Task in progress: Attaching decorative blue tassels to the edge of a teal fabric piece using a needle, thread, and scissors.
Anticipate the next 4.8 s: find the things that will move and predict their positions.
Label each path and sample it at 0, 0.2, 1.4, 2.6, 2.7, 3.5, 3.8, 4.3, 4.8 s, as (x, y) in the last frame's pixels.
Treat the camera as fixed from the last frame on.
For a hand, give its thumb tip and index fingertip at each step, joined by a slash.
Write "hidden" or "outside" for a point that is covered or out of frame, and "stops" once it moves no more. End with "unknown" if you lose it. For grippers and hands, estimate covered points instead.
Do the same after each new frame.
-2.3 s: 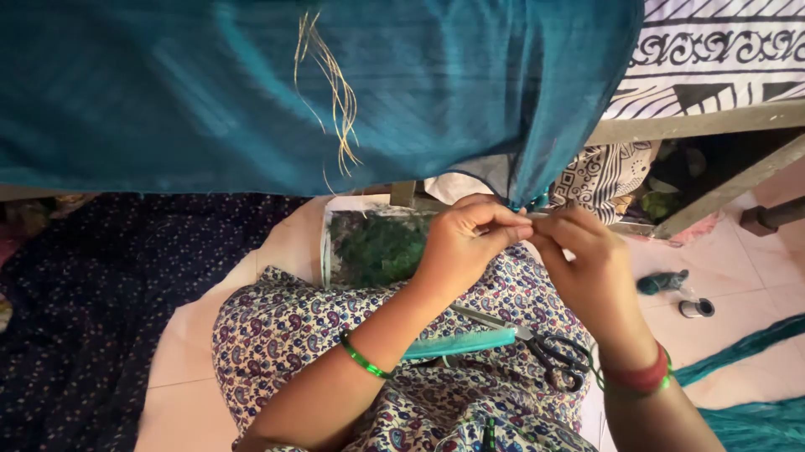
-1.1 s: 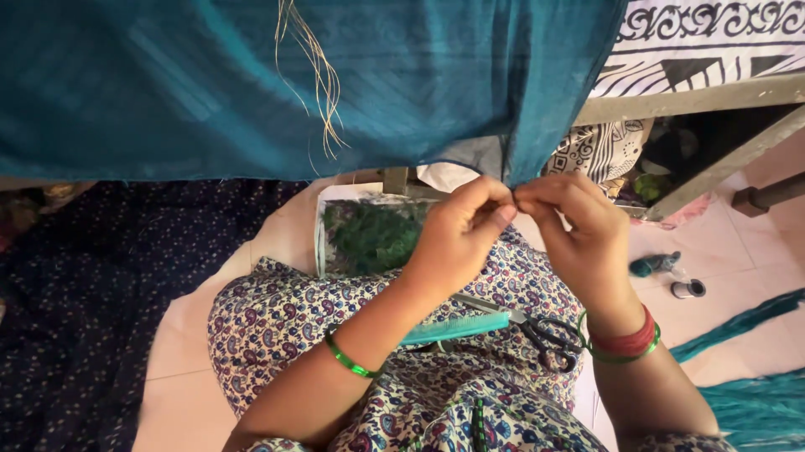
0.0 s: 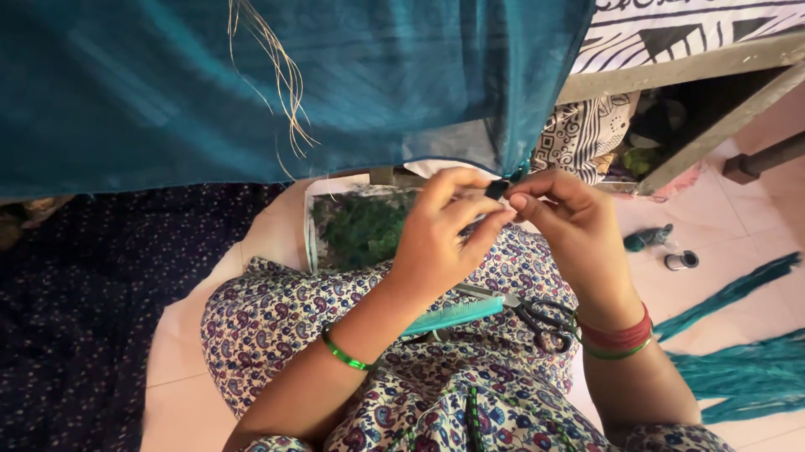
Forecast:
teal silk thread bundle: (498, 190) (493, 193) (470, 207) (471, 215) (467, 218) (467, 229) (468, 234) (485, 212) (486, 180)
teal fabric with tassels: (302, 85) (305, 88) (297, 87) (295, 93) (296, 93) (292, 97) (293, 96) (280, 96) (288, 89)
short gold thread: (508, 195) (506, 192) (493, 177) (491, 181) (490, 181) (500, 182) (510, 191) (493, 188) (492, 185)
left hand: (506, 219)/(501, 206) (507, 186)/(548, 161) (472, 173)/(463, 175) (484, 186)/(483, 183) (482, 186)/(482, 184) (494, 186)/(490, 183) (501, 199)/(501, 185) (468, 178)/(466, 182) (480, 199)/(480, 198)
right hand: (518, 202)/(516, 196) (520, 197)/(522, 194) (540, 192)/(509, 180) (519, 180)/(540, 136) (496, 182)/(530, 129) (512, 183)/(512, 178) (507, 201)/(519, 183) (520, 183)/(540, 183) (500, 201)/(506, 200)

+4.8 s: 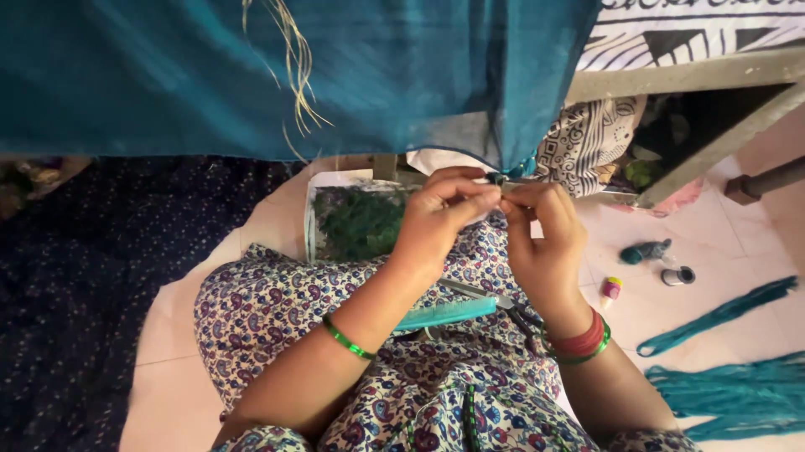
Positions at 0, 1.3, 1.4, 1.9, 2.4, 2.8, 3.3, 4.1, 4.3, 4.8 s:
black-handled scissors: (504, 303) (544, 302) (555, 275) (549, 247) (578, 235) (628, 228) (622, 230) (592, 201) (579, 187) (553, 182)
teal silk thread bundle: (496, 180) (454, 206) (450, 211) (450, 211) (457, 182) (470, 174) (454, 203) (461, 207) (469, 198) (466, 198)
teal fabric with tassels: (304, 75) (282, 83) (274, 82) (286, 74) (291, 67) (285, 73) (286, 77) (291, 86) (290, 83) (282, 73)
short gold thread: (502, 185) (476, 161) (465, 154) (468, 154) hidden hidden hidden hidden hidden hidden
left hand: (489, 198)/(489, 197) (465, 154)/(459, 158) (457, 160)/(453, 161) (455, 165)/(448, 171) (461, 143)/(453, 143) (492, 131)/(489, 145) (496, 137)/(483, 150) (481, 163)/(492, 162) (481, 169)/(490, 168) (479, 168)/(488, 172)
right hand: (509, 200)/(515, 200) (552, 347)/(553, 337) (561, 337)/(566, 324) (589, 309)/(579, 305) (595, 304)/(606, 295) (631, 290)/(658, 271) (626, 293)/(658, 264) (611, 258)/(644, 217) (598, 248)/(644, 210) (573, 249)/(597, 195)

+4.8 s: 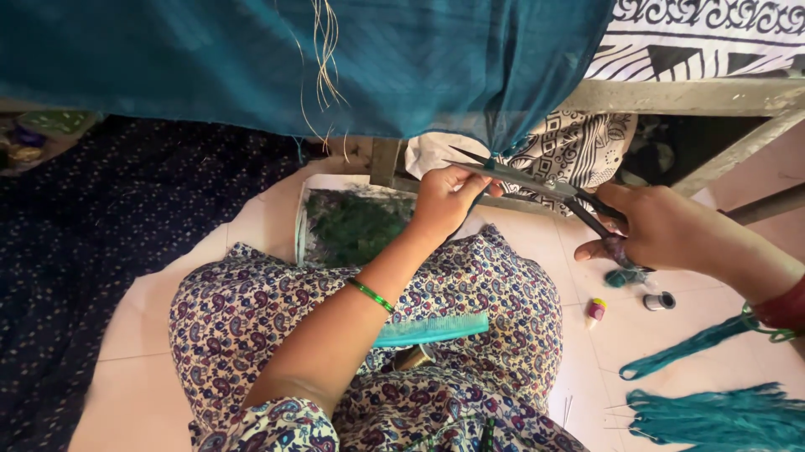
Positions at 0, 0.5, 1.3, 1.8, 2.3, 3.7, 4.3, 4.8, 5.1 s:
black-handled scissors: (561, 191) (560, 197) (507, 299) (502, 291) stops
teal silk thread bundle: (473, 205) (473, 204) (452, 191) (484, 232) (427, 217) (493, 246) (487, 273) (596, 271) (533, 272)
teal fabric with tassels: (314, 67) (338, 46) (338, 46) (338, 46) (338, 46) (338, 46) (338, 46) (338, 46) (331, 59)
left hand: (488, 176)/(496, 181) (488, 176)/(495, 180) (462, 169)/(472, 172) (506, 193)/(525, 206) (354, 165)/(369, 165) (392, 279)/(383, 272) (445, 302)/(430, 308) (486, 193)/(486, 174) (519, 177)/(523, 195)
right hand: (575, 257)/(598, 208) (571, 254)/(613, 229) (523, 338)/(527, 322) (454, 275)/(454, 258) (513, 218)/(511, 211) (554, 234)/(547, 224) (588, 222)/(583, 217) (633, 240)/(630, 236) (578, 253)/(573, 246)

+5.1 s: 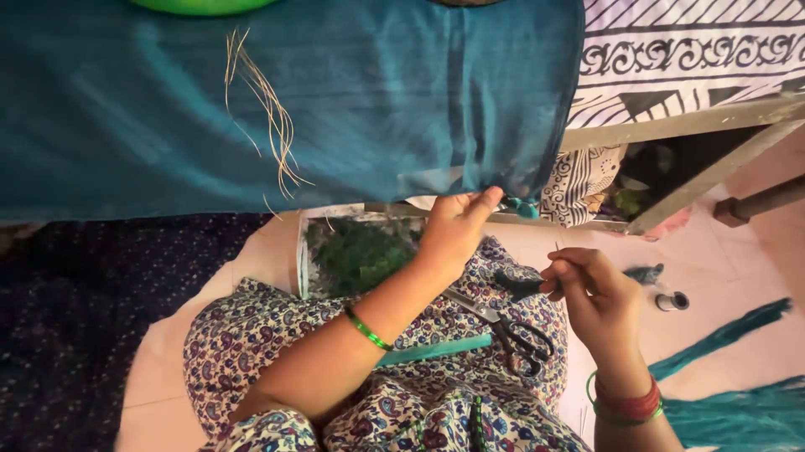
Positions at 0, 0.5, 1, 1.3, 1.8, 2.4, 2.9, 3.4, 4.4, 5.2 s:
teal silk thread bundle: (518, 285) (510, 283) (508, 285) (500, 271) (475, 233) (463, 247) (471, 244) (464, 241) (447, 257) (459, 267)
teal fabric with tassels: (292, 107) (291, 98) (301, 102) (305, 110) (297, 96) (300, 113) (298, 129) (291, 131) (286, 135) (298, 113)
left hand: (496, 192)/(504, 208) (512, 197)/(508, 217) (456, 189)/(467, 202) (441, 197)/(461, 214) (467, 216)/(469, 218) (468, 222)/(474, 224) (467, 226)/(472, 225) (456, 226)/(453, 231) (475, 189)/(478, 227) (487, 195)/(484, 219)
right hand: (560, 263)/(555, 257) (547, 267)/(542, 261) (521, 264)/(522, 256) (493, 223)/(487, 223) (493, 226)/(486, 227) (494, 228)/(485, 227) (493, 223)/(488, 224) (490, 223)/(482, 221) (464, 237)/(454, 237) (489, 250)/(469, 249)

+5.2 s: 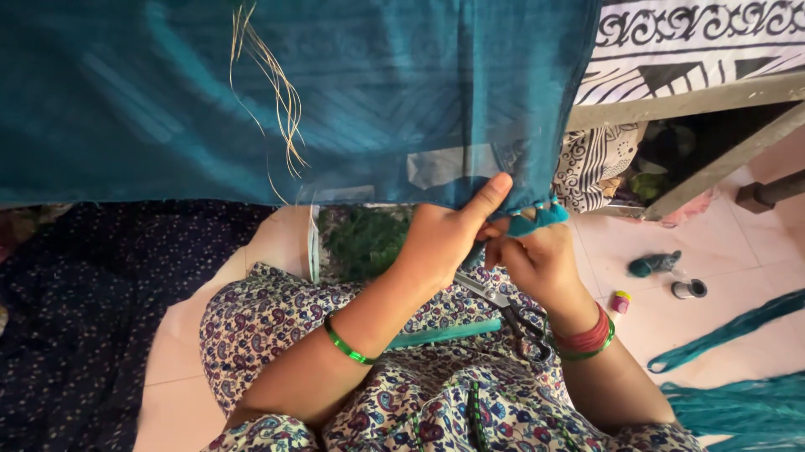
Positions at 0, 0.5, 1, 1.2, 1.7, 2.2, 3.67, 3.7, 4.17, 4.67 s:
teal silk thread bundle: (473, 257) (470, 242) hidden hidden hidden hidden (503, 220) (502, 220) (500, 222) (506, 226)
sewing needle: hidden hidden hidden hidden hidden (502, 190) (612, 194) (615, 194) hidden hidden
left hand: (503, 183)/(499, 207) (473, 213)/(468, 211) (482, 217)/(481, 219) (484, 213)/(482, 219) (494, 185)/(493, 228) (482, 200)/(496, 228) (497, 202)/(518, 218) (497, 202)/(518, 219) (498, 195)/(514, 212) (493, 197)/(516, 213)
right hand: (505, 239)/(484, 239) (487, 219)/(484, 222) (496, 218)/(490, 220) (494, 213)/(489, 208) (486, 226)/(478, 232) (493, 214)/(504, 195) (547, 195)/(562, 192) (546, 197)/(559, 194) (534, 202)/(548, 204) (565, 172)/(572, 175)

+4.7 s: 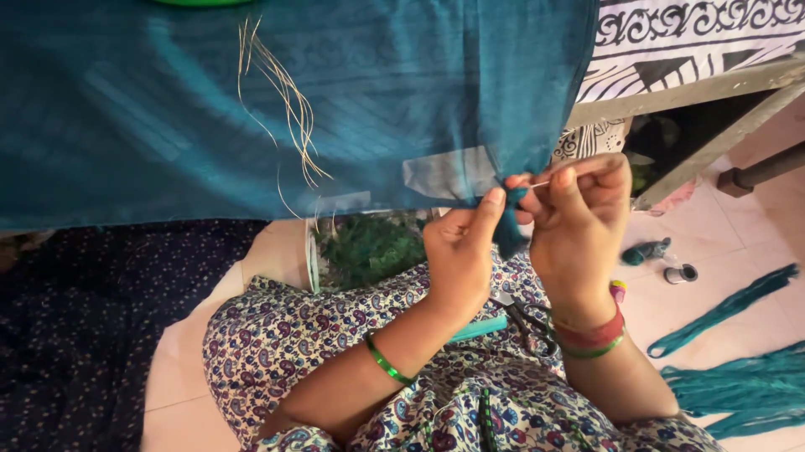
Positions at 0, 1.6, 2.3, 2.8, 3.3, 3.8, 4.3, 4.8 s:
teal silk thread bundle: (508, 226) hidden (489, 211) (477, 234) (509, 218) (504, 255) (489, 264) (490, 195)
teal fabric with tassels: (302, 110) (314, 100) (296, 104) (312, 111) (319, 117) (318, 120) (312, 108) (310, 108)
left hand: (495, 197)/(517, 212) (493, 213)/(496, 198) (485, 207)/(496, 213) (485, 195)/(475, 200) (501, 187)/(508, 191) (480, 219)/(505, 200) (495, 202)/(511, 213) (481, 197)/(479, 191)

